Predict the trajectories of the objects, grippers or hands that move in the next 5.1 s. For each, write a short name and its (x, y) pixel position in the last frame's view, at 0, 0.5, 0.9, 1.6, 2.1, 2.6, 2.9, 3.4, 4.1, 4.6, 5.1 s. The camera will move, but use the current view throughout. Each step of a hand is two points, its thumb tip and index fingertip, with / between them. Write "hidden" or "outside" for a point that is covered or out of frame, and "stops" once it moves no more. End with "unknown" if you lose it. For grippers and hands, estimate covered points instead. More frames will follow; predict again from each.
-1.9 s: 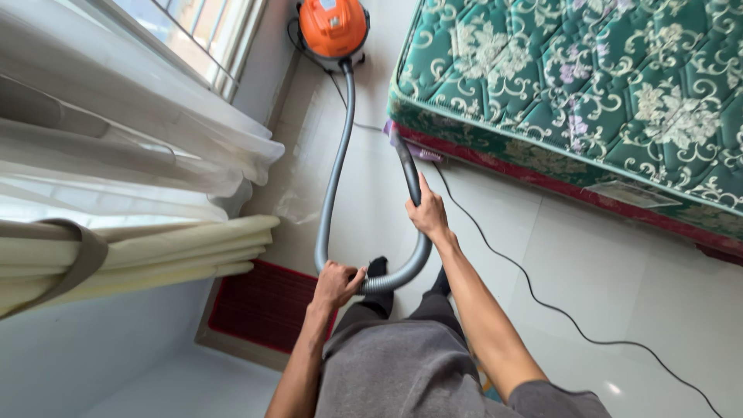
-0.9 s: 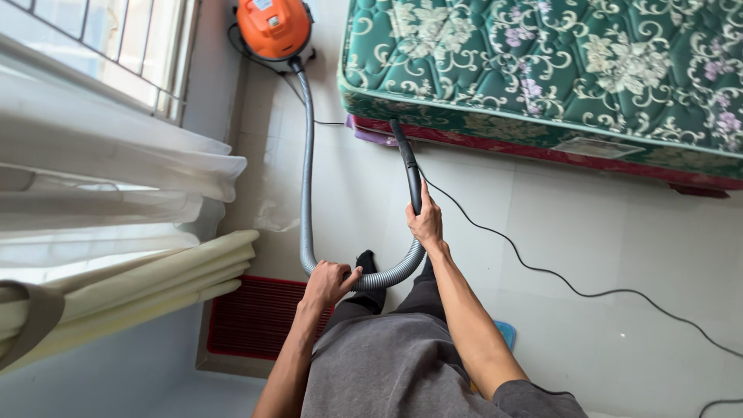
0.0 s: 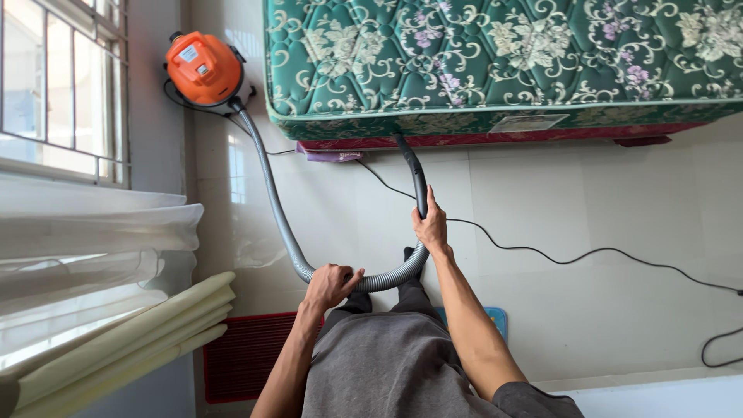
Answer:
gray vacuum hose with black nozzle: (407, 271) (416, 274) (425, 274) (440, 263) (439, 254) (429, 251) (436, 258) (425, 262) (435, 258) (438, 247) (444, 242)
left hand: (362, 270)/(348, 286) (367, 265)/(354, 283) (371, 261)/(359, 276) (372, 243)/(357, 262) (374, 242)/(361, 259) (371, 242)/(358, 261) (362, 245)/(351, 262) (351, 246)/(340, 262) (360, 247)/(350, 264) (372, 254)/(365, 276) (378, 268)/(377, 290)
right hand: (415, 210)/(431, 187) (430, 211)/(450, 190) (452, 211)/(475, 193) (494, 221)/(502, 209) (493, 209)/(506, 197) (474, 206)/(481, 195) (483, 210)/(500, 192) (473, 213)/(483, 195) (481, 206)/(488, 192) (467, 187)/(469, 184) (451, 176)/(449, 160)

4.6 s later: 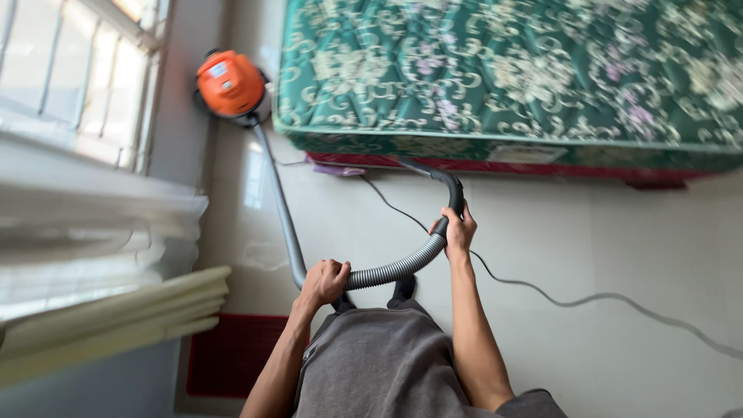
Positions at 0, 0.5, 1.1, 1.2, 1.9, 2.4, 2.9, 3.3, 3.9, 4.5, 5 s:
orange canister vacuum cleaner: (231, 85) (231, 85) (147, 135) (151, 139) (207, 130) (207, 130) (223, 121) (249, 146) (288, 201) (267, 214) (277, 214)
gray vacuum hose with black nozzle: (410, 265) (415, 261) (370, 256) (368, 254) (401, 194) (433, 171) (452, 220) (462, 238) (470, 254) (426, 279) (410, 282)
left hand: (346, 264)/(337, 285) (348, 279)/(346, 300) (317, 268)/(331, 292) (312, 266)/(326, 288) (348, 250)/(361, 271) (317, 219)/(325, 245) (353, 261)/(365, 276) (371, 289)/(378, 313) (374, 302)/(374, 333) (306, 296)/(324, 313) (282, 267)/(297, 287)
right hand: (444, 209)/(447, 207) (428, 197)/(430, 182) (361, 187)/(356, 163) (359, 185)/(355, 163) (415, 115)/(415, 101) (447, 65)/(448, 24) (413, 112)/(403, 72) (416, 125)/(405, 85) (428, 141)/(418, 97) (422, 163)/(415, 115) (430, 174)/(432, 127)

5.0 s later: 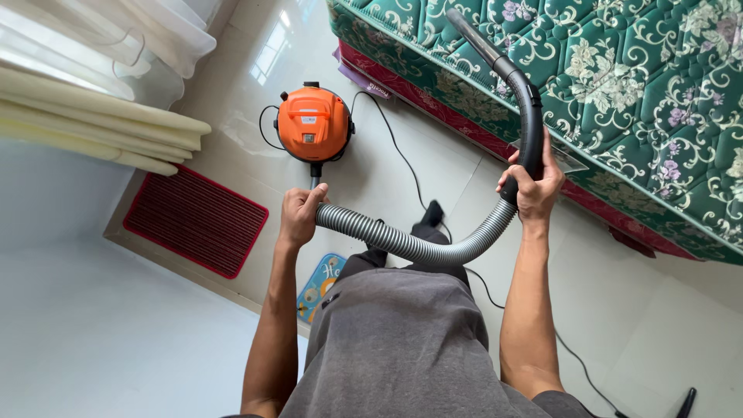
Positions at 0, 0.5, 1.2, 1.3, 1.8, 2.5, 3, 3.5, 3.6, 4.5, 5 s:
gray vacuum hose with black nozzle: (447, 255) (440, 255) (467, 231) (475, 221) (515, 193) (460, 195) (444, 218) (497, 284) (500, 281) (509, 314) (488, 310)
left hand: (323, 185)/(326, 211) (315, 190)/(322, 214) (323, 182)/(336, 199) (331, 177)/(343, 194) (393, 168)/(396, 180) (329, 156)/(335, 170) (331, 146)/(341, 160) (435, 177)/(403, 192) (440, 180)/(408, 196) (469, 180)/(449, 197) (484, 176)/(465, 189)
right hand: (516, 165)/(541, 120) (506, 159)/(532, 118) (519, 154)/(536, 115) (522, 145)/(536, 107) (545, 113)/(558, 74) (502, 114)/(516, 76) (513, 166)/(537, 136) (557, 215)/(585, 194) (559, 206)/(585, 184) (590, 295)/(608, 285) (567, 287)/(585, 276)

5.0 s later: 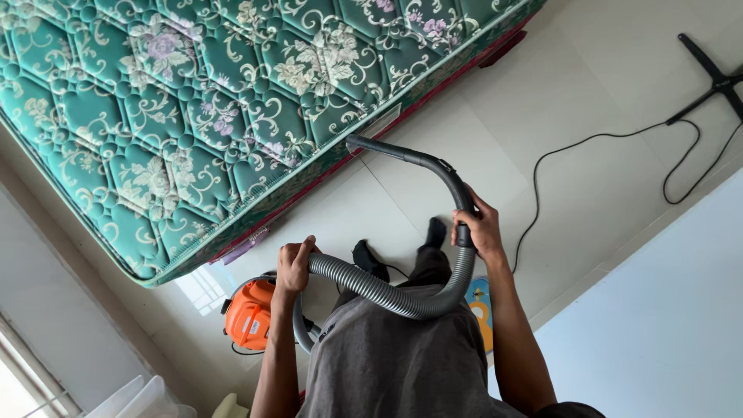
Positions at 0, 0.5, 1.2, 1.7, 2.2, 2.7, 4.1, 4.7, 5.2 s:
orange canister vacuum cleaner: (252, 313) (252, 313) (252, 313) (274, 295) (304, 273) (322, 253) stops
gray vacuum hose with black nozzle: (430, 307) (466, 266) (504, 239) (542, 252) (554, 212) (562, 213) (483, 228) (507, 218) (527, 202)
left hand: (311, 240)/(318, 254) (348, 224)/(349, 221) (376, 206)/(377, 201) (432, 202)/(432, 190) (459, 179)/(457, 193) (463, 186)/(467, 207) (384, 157)/(390, 179) (419, 160)/(415, 162) (431, 156)/(436, 177)
right hand: (456, 214)/(462, 182) (493, 174)/(500, 146) (526, 146)/(533, 116) (524, 148)/(526, 114) (497, 134)/(496, 102) (498, 138)/(495, 106) (480, 131)/(497, 107) (502, 123)/(517, 97) (500, 119)/(508, 91)

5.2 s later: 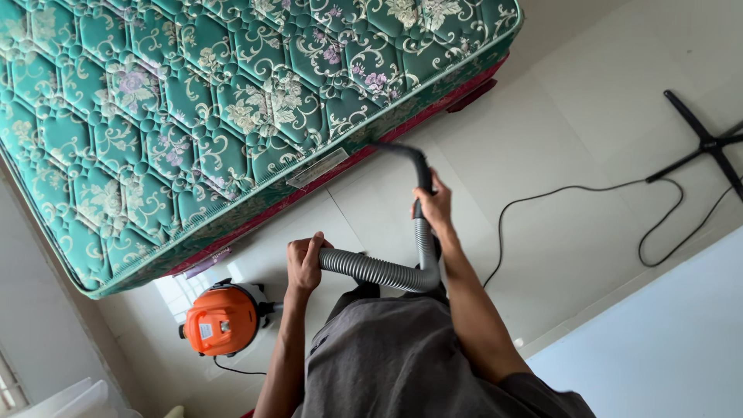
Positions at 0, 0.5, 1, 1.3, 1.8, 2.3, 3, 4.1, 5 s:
orange canister vacuum cleaner: (222, 322) (222, 322) (222, 322) (227, 293) (255, 282) (269, 285) stops
gray vacuum hose with black nozzle: (425, 281) (433, 289) (447, 279) (470, 291) (460, 280) (444, 268) (448, 272) (446, 269) (498, 275)
left hand: (319, 234)/(330, 252) (315, 234)/(327, 250) (337, 234)/(336, 227) (358, 243)/(364, 242) (344, 223)/(359, 241) (343, 221)/(354, 239) (340, 222)/(352, 241) (359, 222)/(365, 239) (387, 219)/(400, 233)
right hand: (415, 191)/(428, 162) (425, 188)/(435, 155) (436, 178)/(452, 147) (444, 182)/(459, 148) (441, 175)/(448, 148) (430, 177)/(442, 154) (442, 171)/(455, 148) (455, 172)/(466, 158) (502, 162)/(520, 135)

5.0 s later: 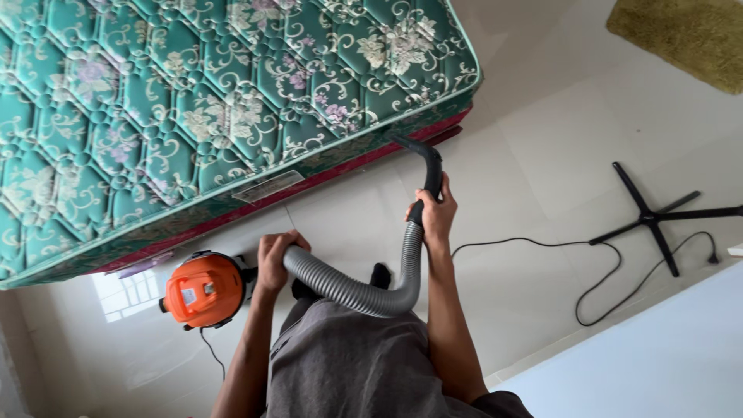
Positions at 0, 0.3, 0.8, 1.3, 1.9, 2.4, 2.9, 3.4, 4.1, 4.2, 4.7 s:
gray vacuum hose with black nozzle: (401, 302) (399, 291) (391, 301) (379, 304) (378, 295) (398, 269) (414, 263) (426, 263) (435, 269) stops
left hand: (292, 235)/(306, 250) (309, 241)/(318, 255) (291, 231)/(305, 252) (280, 225)/(295, 244) (279, 228)/(292, 244) (300, 210)/(316, 231) (309, 206)/(314, 195) (308, 191)/(337, 215) (321, 190)/(346, 218) stops
right hand: (419, 193)/(441, 170) (409, 200)/(427, 180) (417, 202)/(439, 179) (417, 201)/(441, 180) (410, 186)/(434, 167) (419, 187)/(433, 171) (429, 169)/(444, 147) (446, 163)/(459, 141) (462, 163)/(482, 141) (457, 161)/(475, 140) (458, 158)/(478, 135)

